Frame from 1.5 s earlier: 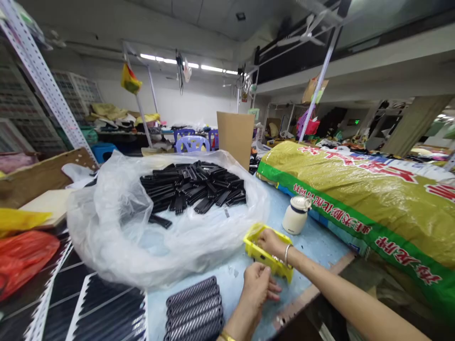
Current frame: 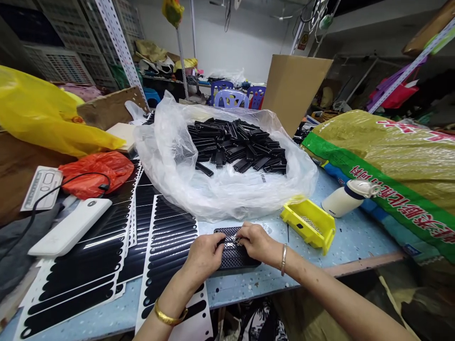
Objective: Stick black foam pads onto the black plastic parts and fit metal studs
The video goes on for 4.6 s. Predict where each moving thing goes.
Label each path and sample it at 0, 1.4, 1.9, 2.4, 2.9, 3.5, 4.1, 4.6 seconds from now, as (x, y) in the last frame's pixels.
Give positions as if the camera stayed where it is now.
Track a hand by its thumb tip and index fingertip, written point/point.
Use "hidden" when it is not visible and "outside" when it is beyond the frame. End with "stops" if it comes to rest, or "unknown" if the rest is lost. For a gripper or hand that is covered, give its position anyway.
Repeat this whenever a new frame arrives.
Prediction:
left hand: (221, 244)/(227, 238) (225, 246)/(229, 249) (222, 240)/(223, 244) (221, 243)/(224, 246) (223, 245)/(225, 249) (219, 235)/(219, 237) (223, 230)/(221, 231) (223, 231)/(222, 233)
right hand: (242, 239)/(237, 242) (240, 237)/(233, 239) (317, 212)/(311, 211) (266, 226)/(263, 228) (239, 239)/(237, 244) (321, 221)/(318, 224) (248, 235)/(245, 237) (247, 230)/(244, 230)

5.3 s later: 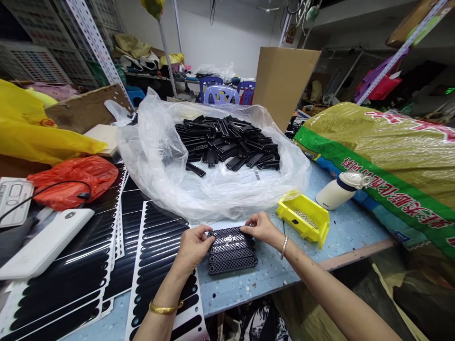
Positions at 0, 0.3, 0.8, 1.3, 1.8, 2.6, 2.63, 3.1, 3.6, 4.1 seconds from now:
left hand: (215, 235)/(214, 230) (215, 236)/(214, 232) (215, 236)/(215, 232) (217, 231)/(213, 233) (214, 232)/(210, 236) (213, 236)/(217, 233) (215, 237)/(220, 235) (220, 241)/(227, 241) (217, 241)/(223, 242) (217, 241)/(223, 241)
right hand: (241, 229)/(245, 230) (245, 228)/(248, 231) (247, 229)/(248, 230) (246, 231)/(248, 231) (246, 231)/(249, 231) (245, 231)/(246, 232) (244, 232)/(246, 234) (237, 237)/(236, 240) (248, 234)/(253, 237) (249, 237)/(252, 236)

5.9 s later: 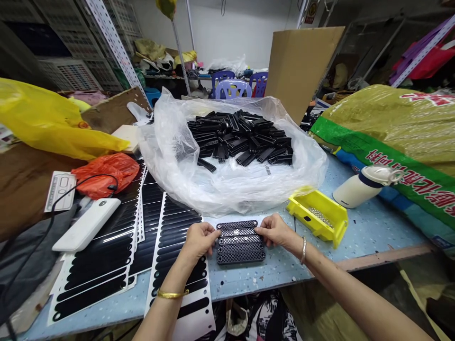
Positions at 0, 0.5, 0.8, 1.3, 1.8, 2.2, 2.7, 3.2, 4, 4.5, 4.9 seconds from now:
left hand: (221, 229)/(217, 236) (221, 232)/(221, 238) (231, 234)/(236, 230) (230, 242)/(238, 244) (230, 239)/(237, 238) (227, 240)/(232, 243) (220, 243)/(219, 247) (219, 241)/(218, 251) (222, 239)/(219, 250) (222, 238)/(218, 247) (225, 238)/(219, 244)
right hand: (253, 229)/(261, 234) (258, 231)/(266, 237) (246, 230)/(240, 229) (244, 238)/(240, 239) (242, 237)/(237, 240) (257, 238)/(254, 241) (261, 237)/(262, 238) (256, 236)/(262, 243) stops

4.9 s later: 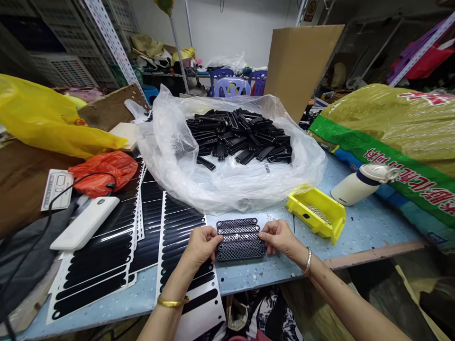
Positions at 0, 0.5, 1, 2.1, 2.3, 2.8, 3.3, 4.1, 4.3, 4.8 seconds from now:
left hand: (225, 235)/(219, 241) (232, 238)/(233, 241) (234, 238)/(236, 244) (218, 245)/(221, 242) (216, 249)/(219, 245) (226, 264)/(233, 252) (232, 261)/(242, 250) (215, 246)/(213, 255) (218, 246)/(217, 250) (218, 245)/(220, 250)
right hand: (256, 234)/(262, 239) (255, 236)/(252, 235) (250, 236)/(247, 242) (239, 237)/(241, 241) (243, 240)/(239, 241) (237, 256)/(242, 263) (245, 256)/(245, 262) (259, 240)/(267, 248) stops

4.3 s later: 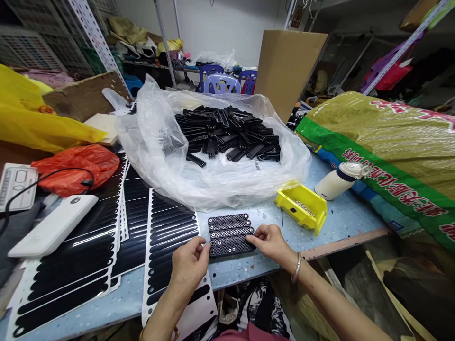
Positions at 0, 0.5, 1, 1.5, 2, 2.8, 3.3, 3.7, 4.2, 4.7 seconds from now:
left hand: (210, 243)/(208, 247) (210, 242)/(211, 247) (211, 243)/(212, 247) (211, 242)/(210, 250) (211, 242)/(211, 250) (214, 240)/(210, 251) (216, 239)/(209, 248) (217, 240)/(210, 246) (219, 251)/(218, 249) (223, 252)/(223, 257)
right hand: (247, 236)/(255, 243) (248, 235)/(256, 240) (249, 237)/(255, 237) (250, 236)/(256, 235) (252, 230)/(256, 236) (251, 236)/(255, 241) (251, 237)/(255, 242) (250, 236)/(256, 241) (246, 245)/(241, 246) (242, 250)/(239, 250)

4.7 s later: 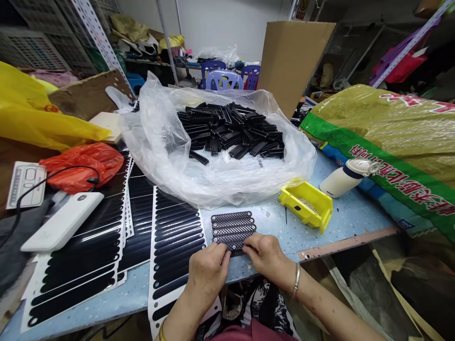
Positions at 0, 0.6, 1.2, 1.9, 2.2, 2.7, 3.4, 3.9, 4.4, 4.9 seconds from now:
left hand: (226, 249)/(226, 254) (231, 249)/(234, 242) (229, 248)/(233, 245) (230, 247)/(231, 250) (229, 243)/(225, 250) (219, 239)/(208, 239) (221, 243)/(211, 233) (224, 242)/(215, 232) (223, 244)/(215, 233) (224, 243)/(216, 239)
right hand: (245, 247)/(242, 247) (250, 241)/(257, 240) (252, 240)/(259, 245) (253, 242)/(260, 243) stops

